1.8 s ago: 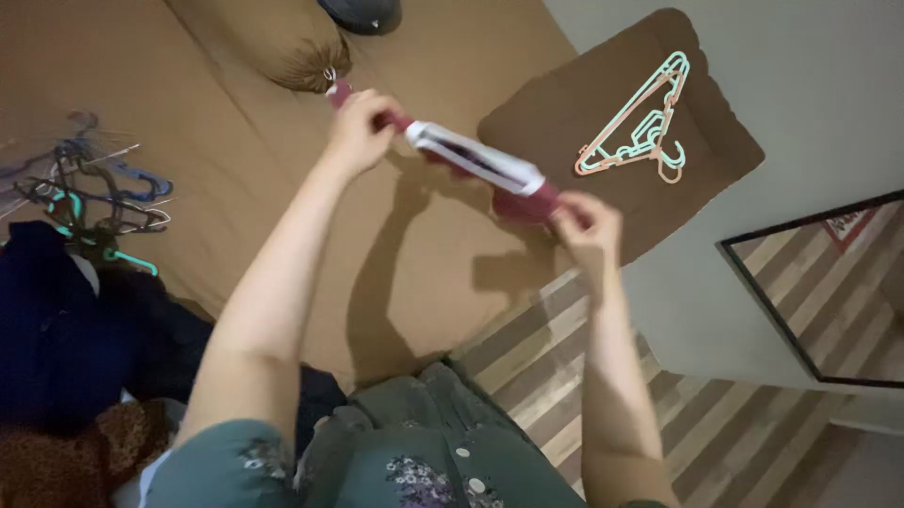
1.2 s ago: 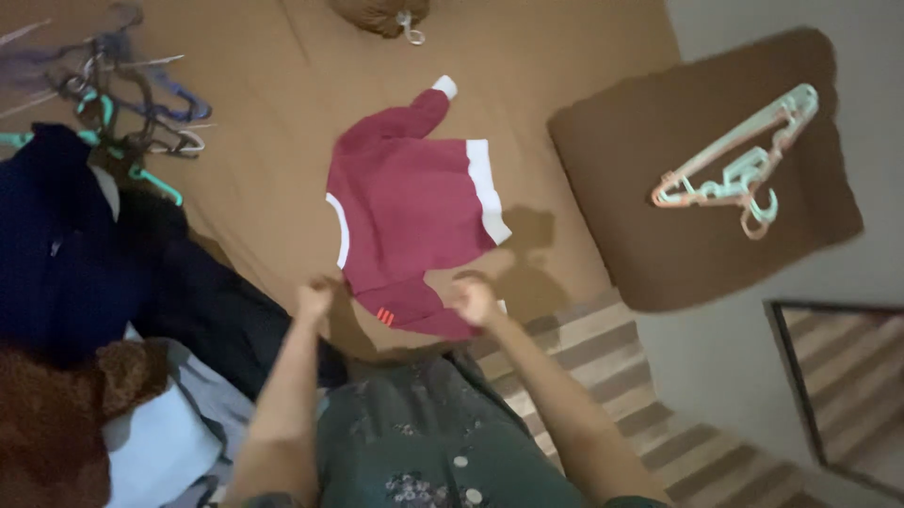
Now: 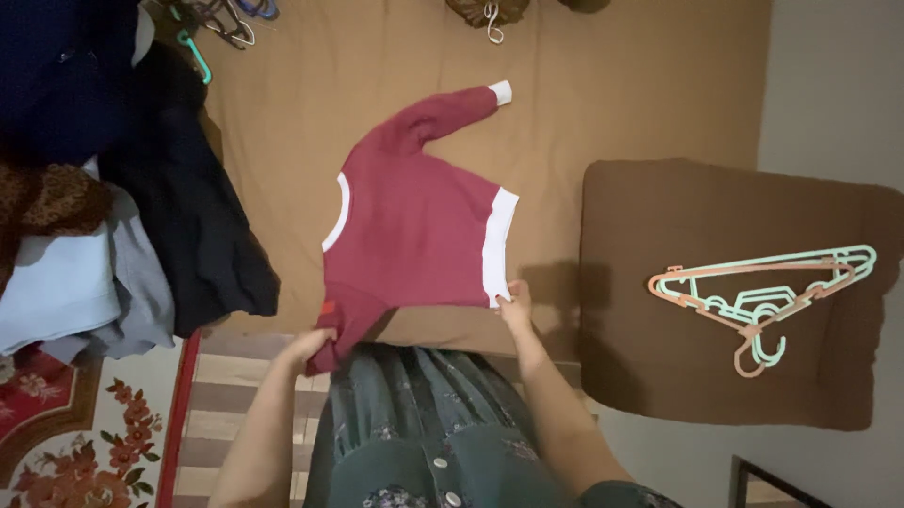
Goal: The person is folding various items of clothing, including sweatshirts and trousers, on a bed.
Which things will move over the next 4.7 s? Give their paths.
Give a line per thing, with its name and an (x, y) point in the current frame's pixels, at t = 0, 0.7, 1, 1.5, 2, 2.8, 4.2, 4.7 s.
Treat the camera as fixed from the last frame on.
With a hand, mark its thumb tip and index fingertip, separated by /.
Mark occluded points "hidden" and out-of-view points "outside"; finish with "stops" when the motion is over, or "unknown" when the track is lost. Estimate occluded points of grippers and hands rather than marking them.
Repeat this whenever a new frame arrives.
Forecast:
maroon sweatshirt with white trim: (414, 233) (411, 205) (421, 214) (420, 212) (428, 229) (400, 228) (419, 220) (433, 222)
left hand: (336, 332)/(338, 331) (322, 177)/(344, 190) (332, 229)/(319, 214) (322, 234)/(323, 233) (321, 254)/(313, 253) (312, 243)/(339, 261) (310, 245)/(313, 246) (370, 164)/(366, 153)
right hand: (498, 295)/(507, 285) (501, 249)/(504, 249) (497, 253)/(501, 253) (515, 261)/(512, 261) (514, 278)/(524, 276) (456, 199)/(452, 188) (520, 253)/(531, 246) (513, 206)/(514, 195)

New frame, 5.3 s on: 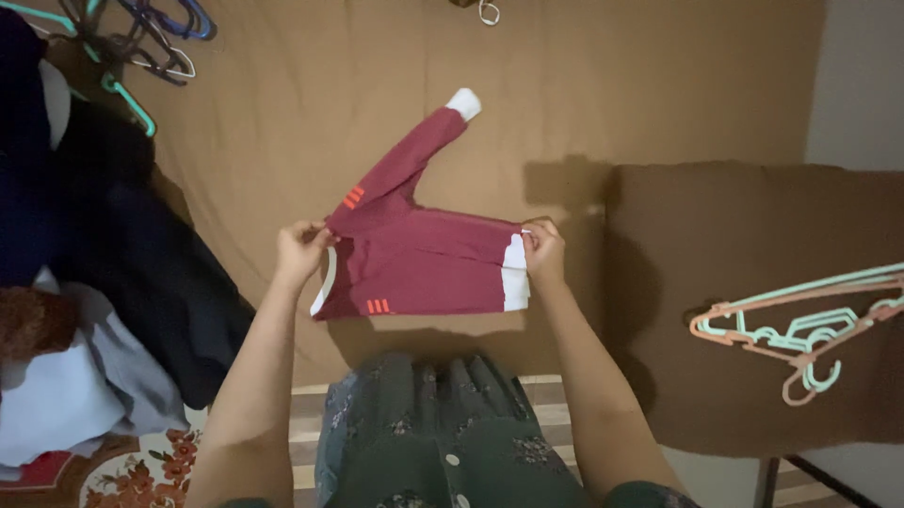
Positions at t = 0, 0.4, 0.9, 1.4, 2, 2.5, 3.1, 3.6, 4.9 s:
maroon sweatshirt with white trim: (424, 261) (430, 279) (442, 285) (437, 279) (422, 283) (435, 278) (436, 277) (442, 275) (438, 283)
left hand: (328, 229)/(328, 227) (337, 285)/(341, 275) (346, 268)/(348, 277) (356, 256)/(358, 258) (349, 242)/(340, 233) (375, 309)/(379, 297) (375, 260)/(372, 251) (367, 252)/(368, 242) (339, 256)/(327, 243)
right hand: (526, 233)/(523, 227) (526, 289)/(517, 280) (459, 166)/(452, 165) (447, 338)/(445, 312) (407, 410)/(408, 401) (515, 309)/(515, 305) (537, 270)/(540, 266) (530, 282)/(543, 277) (497, 288)/(508, 261)

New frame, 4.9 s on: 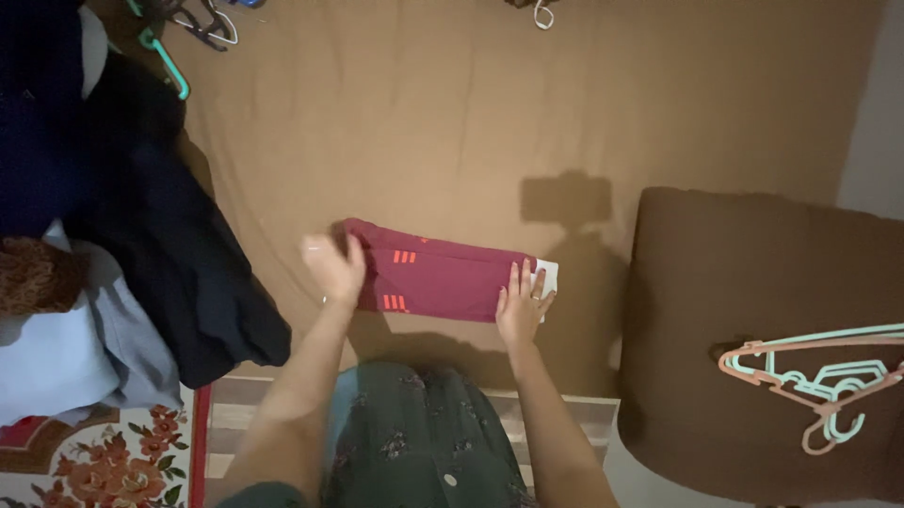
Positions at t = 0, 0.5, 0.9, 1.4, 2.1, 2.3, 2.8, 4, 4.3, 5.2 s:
maroon sweatshirt with white trim: (445, 277) (441, 278) (444, 270) (442, 264) (406, 249) (384, 257) (381, 251) (511, 164) (593, 112) (640, 113)
left hand: (350, 238)/(340, 222) (342, 229)/(343, 224) (332, 213)/(333, 210) (354, 214)/(342, 217) (348, 228)/(387, 227) (309, 235)/(348, 237) (349, 242)/(324, 234) (465, 118)/(487, 118) (565, 53)/(587, 58) (375, 178)/(379, 169)
right hand: (503, 288)/(516, 263) (505, 290)/(517, 264) (507, 286)/(530, 260) (523, 276)/(534, 287) (432, 278)/(447, 260) (398, 274)/(410, 260) (385, 264)/(395, 228) (534, 217)/(549, 199) (594, 149)/(590, 144) (527, 183)/(515, 177)

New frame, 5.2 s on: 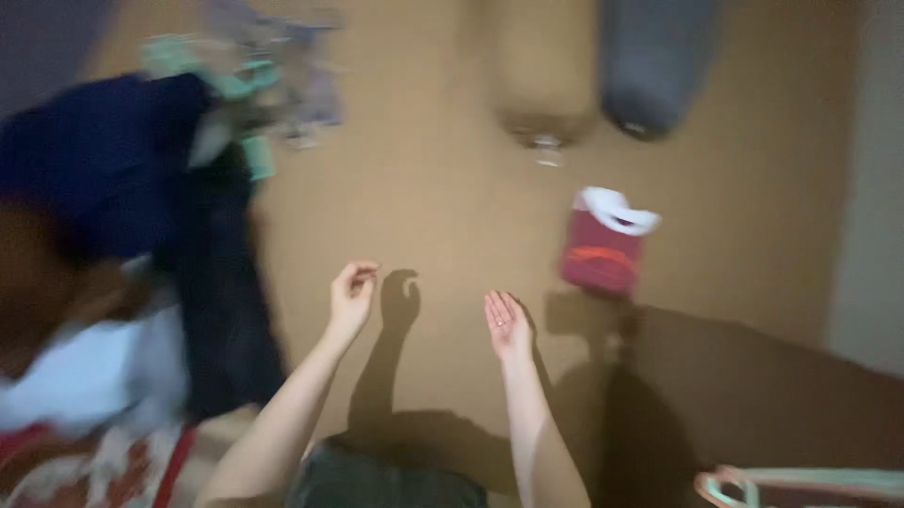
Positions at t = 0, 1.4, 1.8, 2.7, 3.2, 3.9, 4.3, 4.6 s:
leopard-print hoodie: hidden (365, 316) (400, 355) (395, 349) (452, 349) (497, 373) (562, 361) (464, 306)
left hand: (371, 276)/(377, 269) (361, 372)/(351, 335) (382, 403)/(389, 383) (374, 433)/(372, 422) (409, 350)/(425, 324) (459, 272)/(470, 257) (482, 238)/(497, 232) (401, 255)/(397, 234)
right hand: (513, 300)/(504, 293) (414, 309)/(394, 293) (445, 376)/(458, 358) (431, 374)/(415, 363) (468, 407)/(472, 389) (609, 432)/(612, 423) (539, 482)/(564, 431) (364, 439)/(373, 395)

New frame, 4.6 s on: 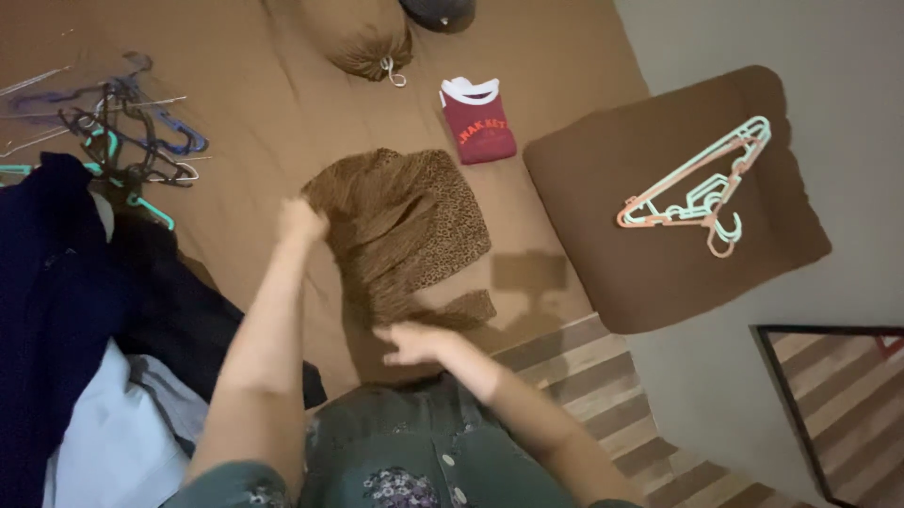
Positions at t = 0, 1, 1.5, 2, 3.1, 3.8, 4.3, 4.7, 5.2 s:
leopard-print hoodie: (403, 233) (398, 253) (377, 265) (386, 284) (391, 275) (384, 274) (379, 281) (373, 256) (375, 261)
left hand: (322, 212)/(309, 200) (297, 275)/(289, 269) (364, 338)/(355, 344) (345, 376)/(346, 386) (289, 262)/(277, 256) (386, 365)/(385, 354) (375, 403)/(377, 400) (321, 316)/(324, 323) (321, 318)/(305, 317)
right hand: (385, 356)/(372, 325) (484, 270)/(487, 265) (481, 271)/(490, 267) (489, 297)/(495, 282) (457, 215)/(463, 205) (487, 288)/(495, 285) (486, 303)/(477, 292) (477, 260)/(475, 254) (475, 257)/(478, 257)

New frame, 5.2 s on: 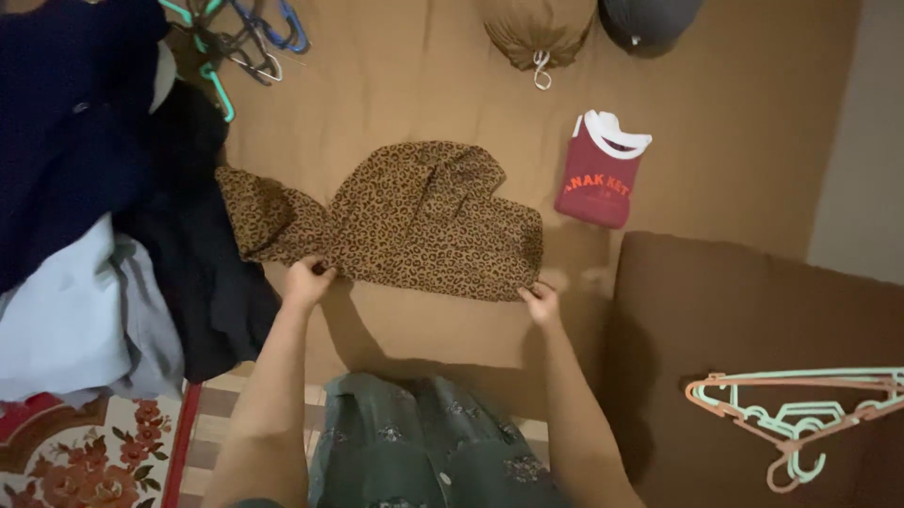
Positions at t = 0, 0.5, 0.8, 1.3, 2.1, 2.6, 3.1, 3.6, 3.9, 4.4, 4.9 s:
leopard-print hoodie: (421, 237) (419, 242) (415, 246) (415, 258) (416, 242) (427, 246) (434, 249) (419, 262) (415, 268) (408, 267) (400, 268)
left hand: (337, 268)/(323, 256) (317, 288)/(309, 281) (313, 289)/(305, 281) (336, 284)/(359, 284) (328, 276)/(336, 274) (334, 219)/(320, 211) (370, 191)/(364, 194) (342, 258)/(341, 251) (333, 261)/(340, 256) (336, 248)/(333, 258) (330, 237)/(324, 237)
right hand: (520, 287)/(521, 287) (531, 297)/(531, 300) (504, 265)/(508, 256) (458, 205)/(457, 196) (504, 289)/(506, 287) (532, 227)/(536, 213) (536, 223)/(536, 210) (533, 283)/(525, 259) (522, 248)/(523, 234) (455, 213)/(450, 206) (425, 394)/(438, 380)

